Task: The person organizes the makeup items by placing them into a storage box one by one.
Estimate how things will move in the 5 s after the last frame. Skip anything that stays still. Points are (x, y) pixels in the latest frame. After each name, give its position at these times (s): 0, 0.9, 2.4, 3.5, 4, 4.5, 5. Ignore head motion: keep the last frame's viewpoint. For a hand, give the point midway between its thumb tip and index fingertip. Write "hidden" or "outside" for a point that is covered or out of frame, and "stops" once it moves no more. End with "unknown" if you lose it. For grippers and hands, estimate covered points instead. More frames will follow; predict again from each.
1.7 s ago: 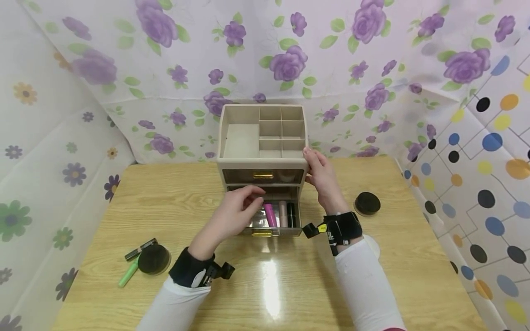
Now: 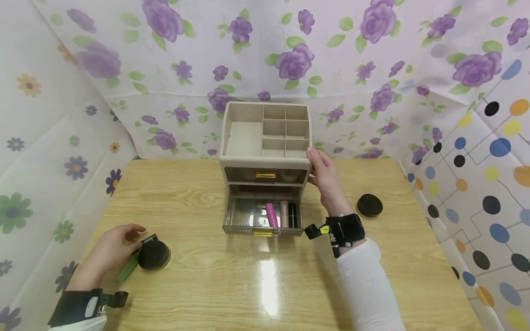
black lipstick tube with silver band: (143, 245) (142, 237) (179, 211) (256, 198) (259, 205) (265, 210) (270, 211)
left hand: (144, 234) (145, 234) (183, 205) (257, 196) (258, 201) (265, 205) (268, 205)

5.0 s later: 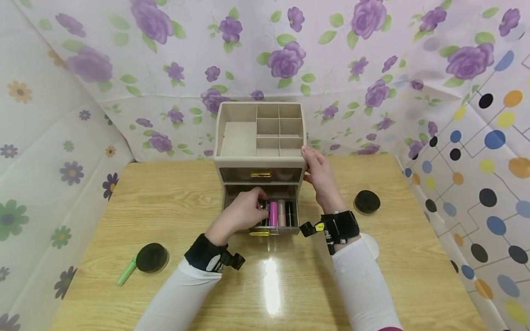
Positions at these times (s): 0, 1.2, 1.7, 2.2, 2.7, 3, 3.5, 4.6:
left hand: (264, 205) (262, 203) (261, 203) (258, 199) (249, 196) (234, 195) (180, 202) (134, 254)

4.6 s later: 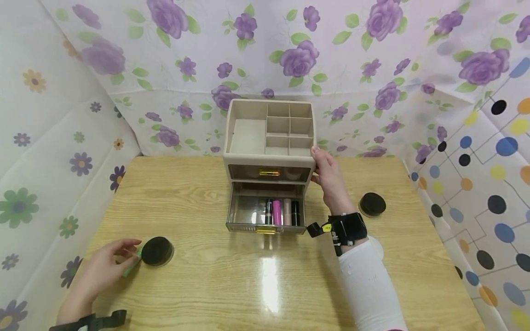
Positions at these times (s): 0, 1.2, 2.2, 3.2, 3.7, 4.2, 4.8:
green lip balm tube: (133, 260) (133, 255) (122, 243) (138, 226) (170, 213) (215, 201) (250, 200)
left hand: (140, 248) (137, 246) (127, 235) (144, 216) (175, 202) (218, 192) (254, 192)

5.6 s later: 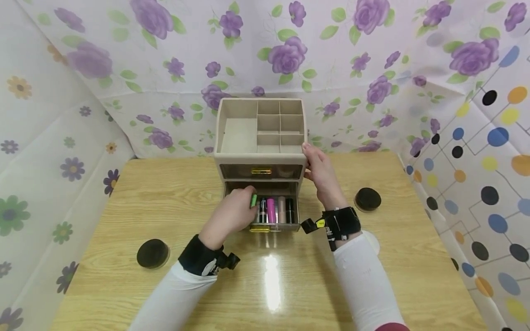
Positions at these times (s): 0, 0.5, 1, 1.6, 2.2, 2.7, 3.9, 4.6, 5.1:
left hand: (254, 199) (255, 201) (254, 199) (255, 193) (228, 194) (231, 244) (262, 233) (263, 229) (264, 220)

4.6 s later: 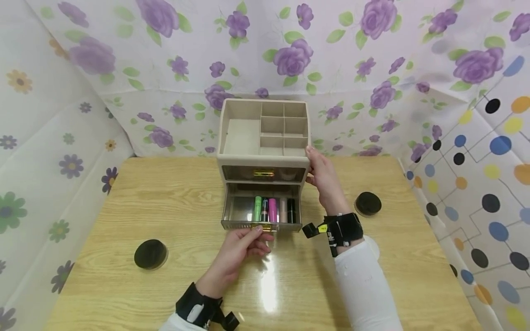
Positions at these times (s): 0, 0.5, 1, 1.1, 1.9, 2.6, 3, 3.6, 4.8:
clear gold-handled drawer of lipsticks: (262, 211) (263, 204) (263, 200) (262, 198) (263, 192) stops
left hand: (264, 231) (265, 222) (265, 213) (264, 210) (266, 197) (266, 193) (266, 192) (266, 191) (260, 206)

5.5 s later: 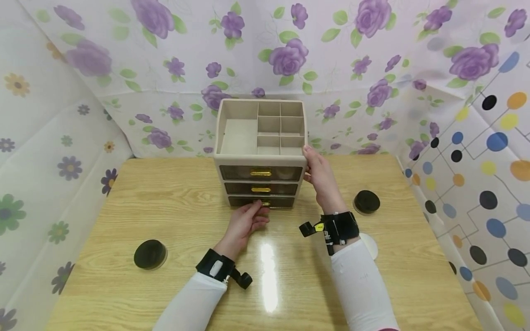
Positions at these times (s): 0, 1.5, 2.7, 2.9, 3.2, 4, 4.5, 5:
empty clear gold-handled drawer: (261, 201) (261, 217) (261, 224) stops
left hand: (260, 202) (259, 230) (259, 240) (256, 241) (249, 241) (196, 231) (164, 230) (166, 244)

